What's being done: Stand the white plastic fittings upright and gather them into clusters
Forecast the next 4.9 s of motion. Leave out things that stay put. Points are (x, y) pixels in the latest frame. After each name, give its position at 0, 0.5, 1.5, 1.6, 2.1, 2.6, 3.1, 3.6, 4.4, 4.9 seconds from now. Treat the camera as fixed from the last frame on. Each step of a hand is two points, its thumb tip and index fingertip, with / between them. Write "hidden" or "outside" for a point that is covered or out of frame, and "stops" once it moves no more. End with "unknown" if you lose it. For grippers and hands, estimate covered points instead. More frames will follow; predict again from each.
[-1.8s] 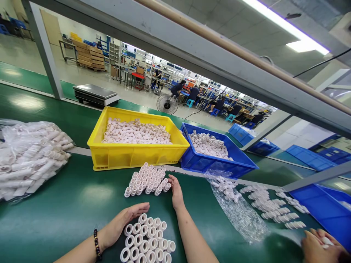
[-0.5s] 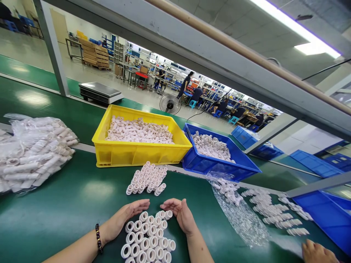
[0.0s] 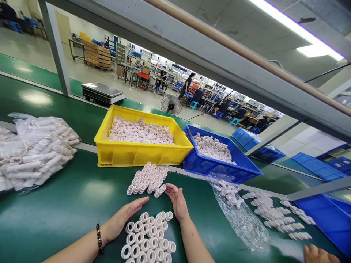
white plastic fitting: (160, 191) (155, 209) (156, 213) (156, 213) (156, 213) (156, 213) (156, 213) hidden hidden hidden
white plastic fitting: (151, 188) (148, 210) (149, 212) (149, 212) (149, 212) (149, 212) (149, 212) hidden hidden hidden
white plastic fitting: hidden (151, 188) (151, 188) (151, 190) (151, 205) stops
white plastic fitting: hidden hidden (156, 186) (156, 188) (158, 205) stops
white plastic fitting: (130, 191) (130, 191) (130, 191) (130, 191) (130, 191) (130, 191) (132, 192) (133, 201) (132, 212) (132, 212)
white plastic fitting: hidden hidden hidden hidden (136, 188) (136, 188) (138, 190) (142, 201) (143, 208) (143, 208)
white plastic fitting: hidden hidden hidden hidden hidden (143, 188) (143, 188) (148, 196) (143, 198) (132, 203)
right hand: (181, 187)/(167, 185) (176, 195)/(155, 202) (175, 190)/(160, 185) (175, 190)/(160, 186) (175, 195)/(156, 199) (182, 191)/(164, 192) (181, 191)/(164, 193) (176, 192)/(160, 194) stops

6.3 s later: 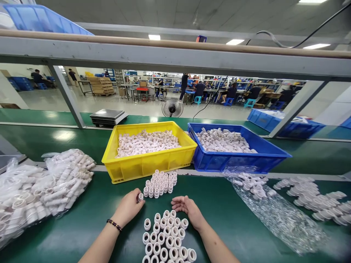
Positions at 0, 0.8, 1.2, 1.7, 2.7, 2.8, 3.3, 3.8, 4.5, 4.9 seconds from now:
white plastic fitting: (140, 197) (141, 199) (144, 209) (144, 218) stops
white plastic fitting: (146, 191) (146, 196) (150, 208) (150, 217) stops
white plastic fitting: (151, 192) (151, 192) (151, 192) (152, 193) (158, 208) (157, 209) stops
white plastic fitting: (156, 192) (156, 192) (156, 192) (156, 192) (164, 207) (164, 207) (162, 212) stops
white plastic fitting: hidden hidden hidden hidden (162, 190) (162, 190) (162, 190) (165, 196) (160, 206) (160, 207)
white plastic fitting: hidden hidden hidden hidden (171, 188) (171, 188) (171, 188) (170, 192) (166, 207) (166, 208)
left hand: (142, 200)/(140, 200) (132, 189)/(142, 186) (136, 193)/(151, 200) (137, 195)/(149, 191) (146, 199)/(163, 200) (147, 200)/(163, 202) (144, 194)/(159, 192) (146, 193)/(160, 191) (145, 195)/(163, 196) (137, 189)/(145, 191)
right hand: (185, 195)/(173, 201) (185, 194)/(173, 200) (186, 194)/(173, 200) (186, 195)/(173, 201) (184, 198)/(167, 204) (183, 199)/(167, 206) (190, 190)/(180, 191) (183, 190)/(172, 191) (180, 195)/(166, 202) (183, 193)/(169, 201)

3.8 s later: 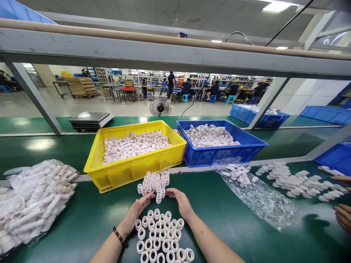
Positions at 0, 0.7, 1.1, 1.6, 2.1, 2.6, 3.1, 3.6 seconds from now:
white plastic fitting: (159, 198) (154, 209) stops
white plastic fitting: (163, 193) (160, 209) stops
white plastic fitting: (144, 191) (144, 191) (144, 191) (150, 199) (155, 200) (159, 205) (163, 205) (166, 210)
white plastic fitting: (140, 188) (140, 188) (140, 188) (142, 193) (146, 202) (147, 206) stops
left hand: (138, 198)/(153, 193) (137, 200)/(156, 199) (127, 196)/(137, 196) (130, 193)/(136, 184) (136, 198)/(146, 192) (137, 201)/(150, 195) (134, 199)/(152, 196) (134, 200)/(152, 198)
right hand: (176, 189)/(165, 191) (173, 195)/(160, 204) (177, 192)/(162, 202) (176, 192)/(163, 202) (166, 201)/(163, 196) (166, 206)/(161, 202) (166, 200)/(160, 200) (174, 194)/(162, 200)

